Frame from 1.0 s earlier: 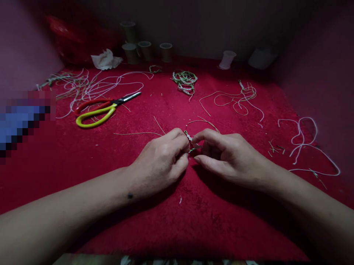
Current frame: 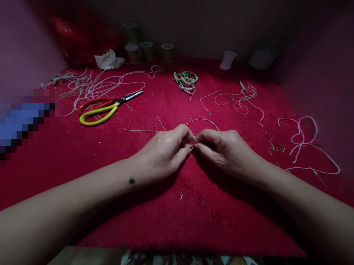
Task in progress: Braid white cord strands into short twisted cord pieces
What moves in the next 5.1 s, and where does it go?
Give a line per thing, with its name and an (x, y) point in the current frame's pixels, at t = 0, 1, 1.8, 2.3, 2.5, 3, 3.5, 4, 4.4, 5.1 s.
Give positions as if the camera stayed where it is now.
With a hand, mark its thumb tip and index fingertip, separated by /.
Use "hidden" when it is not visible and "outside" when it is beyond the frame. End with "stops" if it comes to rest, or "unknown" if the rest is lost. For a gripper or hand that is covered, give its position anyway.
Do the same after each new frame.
left hand: (190, 149)/(192, 146) (183, 144)/(179, 152) (196, 147)/(195, 150) (197, 145)/(193, 150) (196, 144)/(193, 150) (194, 147)/(193, 151) (195, 146)/(193, 150) (193, 148)/(195, 152) (194, 149)/(195, 152) (195, 147)/(195, 153)
right hand: (197, 147)/(198, 151) (200, 146)/(199, 150) (200, 145)/(198, 150) (208, 148)/(202, 144) (207, 148)/(200, 145) (210, 149)/(201, 146) (202, 150)/(200, 151) (202, 148)/(200, 152) (206, 152)/(205, 159) (204, 151)/(202, 158)

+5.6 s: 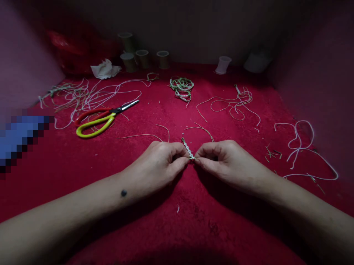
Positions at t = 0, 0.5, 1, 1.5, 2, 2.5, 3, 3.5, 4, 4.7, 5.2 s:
left hand: (188, 159)/(189, 166) (187, 162)/(187, 171) (186, 164)/(183, 174) (183, 164)/(184, 173) (184, 164)/(185, 172) (182, 159)/(188, 153) (185, 169)/(181, 169) (189, 171)/(178, 165) (187, 171)/(185, 177) (185, 171)/(185, 176) (185, 173)/(185, 169)
right hand: (197, 160)/(195, 168) (199, 161)/(195, 169) (199, 163)/(202, 172) (198, 165)/(199, 175) (195, 163)/(196, 172) (196, 160)/(198, 170) (195, 157)/(197, 166) stops

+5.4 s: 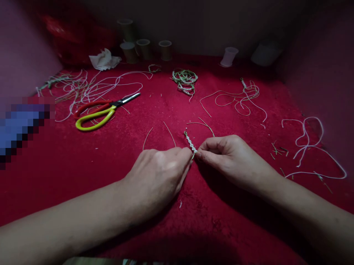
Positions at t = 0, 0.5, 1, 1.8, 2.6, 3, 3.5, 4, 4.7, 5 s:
left hand: (188, 164)/(185, 168) (189, 148)/(192, 157) (189, 154)/(183, 161) (185, 152)/(184, 160) (187, 157)/(183, 164) (185, 159)/(180, 166) (185, 158)/(183, 166) (185, 160)/(182, 167) stops
right hand: (200, 154)/(201, 165) (197, 152)/(200, 164) (198, 152)/(201, 164) (200, 155)/(198, 164) (197, 156)/(196, 165) (197, 159)/(201, 169) (194, 156)/(194, 167) (196, 160)/(196, 168) (199, 163)/(200, 170) (200, 164)/(202, 170)

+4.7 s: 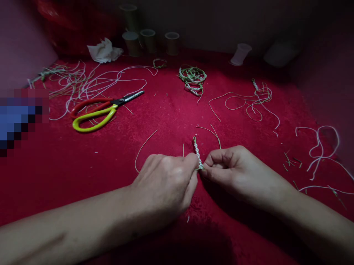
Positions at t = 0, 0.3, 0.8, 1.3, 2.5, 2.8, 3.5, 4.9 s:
short white and green braided cord with loose strands: (198, 156) (198, 156) (198, 156) (197, 157) (198, 157) (199, 158) (207, 162) (197, 162)
left hand: (192, 171)/(188, 178) (192, 171)/(190, 178) (191, 172)/(188, 180) (192, 171)/(188, 179) (196, 168)/(189, 183) (193, 167)/(188, 178) (208, 177)/(203, 181) (205, 157)/(205, 163)
right hand: (208, 173)/(210, 181) (209, 174)/(212, 182) (205, 172)/(211, 183) (203, 172)/(204, 179) (206, 174)/(209, 180) (206, 175)/(209, 179) (210, 175)/(222, 179) (205, 162)/(195, 160)

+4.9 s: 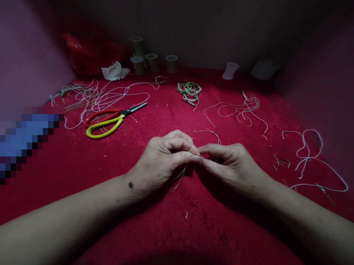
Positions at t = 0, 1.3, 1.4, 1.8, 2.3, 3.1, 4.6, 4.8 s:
short white and green braided cord with loose strands: (194, 162) (189, 154) (189, 154) (188, 155) (190, 149) (190, 148) (196, 172) (199, 173)
left hand: (199, 157)/(200, 161) (198, 144)/(192, 146) (196, 143)/(192, 146) (194, 144)/(191, 146) (186, 137)/(185, 141) (191, 145)/(190, 137) (202, 159)/(198, 162) (201, 155)/(197, 163)
right hand: (200, 162)/(192, 161) (192, 152)/(196, 153) (190, 152)/(193, 154) (190, 153)/(191, 157) (194, 152)/(196, 155) (199, 156)/(196, 157) (199, 164)/(199, 167) (201, 161)/(201, 165)

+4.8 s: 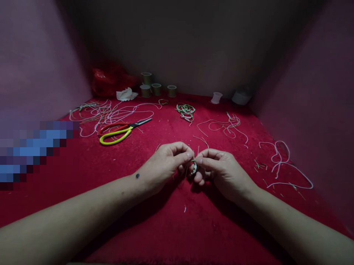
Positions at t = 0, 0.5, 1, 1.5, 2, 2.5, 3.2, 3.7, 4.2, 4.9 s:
short white and green braided cord with loose strands: (195, 168) (196, 173) (195, 171) (195, 172) (197, 171) (191, 174) (194, 187) (190, 178) (193, 169) (198, 168)
left hand: (196, 153)/(193, 160) (198, 163)/(194, 164) (200, 159)/(193, 162) (199, 162)/(193, 166) (197, 157)/(192, 161) (203, 161)/(198, 163) (204, 173)/(199, 172) (202, 168)/(196, 167) (199, 159)/(196, 162) (196, 165)/(197, 164)
right hand: (196, 158)/(196, 163) (196, 160)/(200, 164) (196, 160)/(200, 165) (195, 162)/(198, 164) (197, 158)/(198, 159) (200, 164)/(201, 165) (204, 176)/(203, 175) (197, 167)/(200, 173) (198, 160)/(201, 166) (198, 159)/(201, 165)

